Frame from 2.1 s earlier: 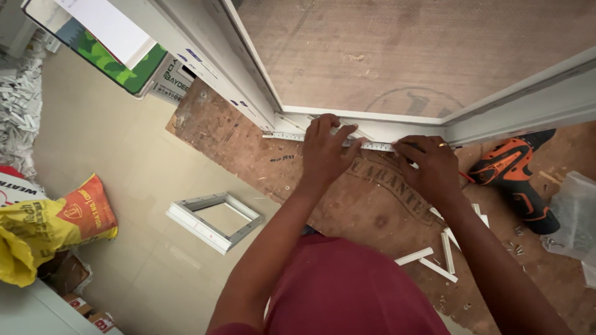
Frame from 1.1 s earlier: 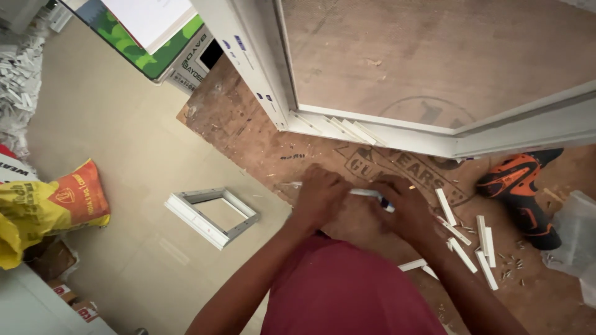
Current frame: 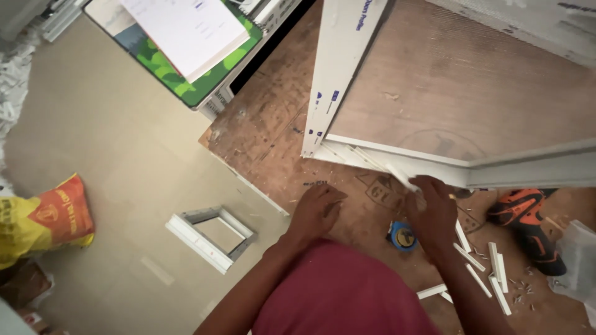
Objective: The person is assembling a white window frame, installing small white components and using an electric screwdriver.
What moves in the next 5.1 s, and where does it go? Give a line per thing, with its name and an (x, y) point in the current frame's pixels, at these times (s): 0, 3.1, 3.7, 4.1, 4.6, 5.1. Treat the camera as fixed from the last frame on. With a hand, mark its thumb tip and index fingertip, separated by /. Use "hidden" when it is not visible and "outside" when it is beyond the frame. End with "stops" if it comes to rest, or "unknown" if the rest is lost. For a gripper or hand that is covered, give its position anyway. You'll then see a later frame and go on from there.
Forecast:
blue tape measure: (402, 236) outside (424, 193) stops
left hand: (338, 207)/(343, 197) (286, 75)/(283, 74) (299, 155)/(297, 150) stops

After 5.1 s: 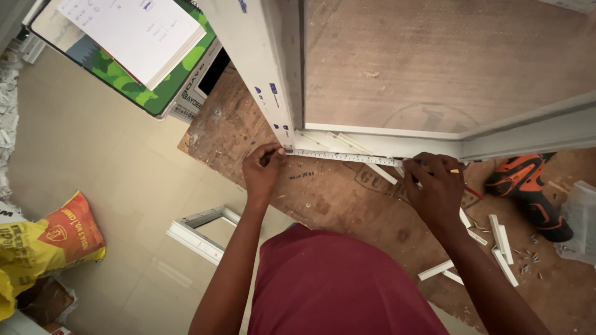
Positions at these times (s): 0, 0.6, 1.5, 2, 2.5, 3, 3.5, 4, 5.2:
blue tape measure: (414, 173) (413, 172) (414, 176) (415, 177) (416, 174) (408, 192) (378, 218) (369, 219) (363, 224)
left hand: (281, 150)/(280, 145) (280, 151)/(280, 144) (280, 150)/(276, 144) (279, 149)/(276, 144) (279, 149)/(277, 144) (279, 155)/(276, 150) (332, 201)/(330, 192) (350, 212)/(353, 202) (323, 189)/(323, 172)
right hand: (408, 171)/(407, 164) (409, 169)/(407, 162) (406, 173)/(406, 165) (408, 173)/(408, 163) (408, 170)/(408, 162) (398, 189)/(400, 180) (362, 216)/(369, 205) (354, 228)/(361, 213) (343, 159)/(334, 149)

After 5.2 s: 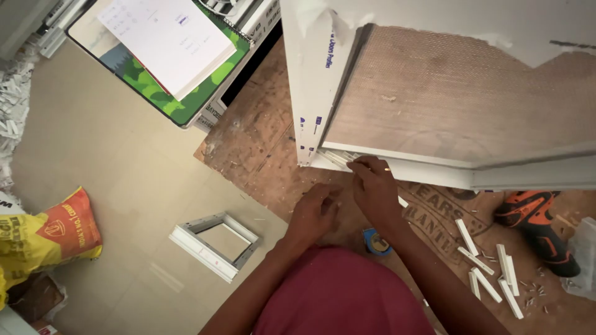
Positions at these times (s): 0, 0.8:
left hand: (338, 204)/(338, 187) (347, 214)/(353, 203)
right hand: (359, 175)/(351, 164) (372, 256)/(366, 231)

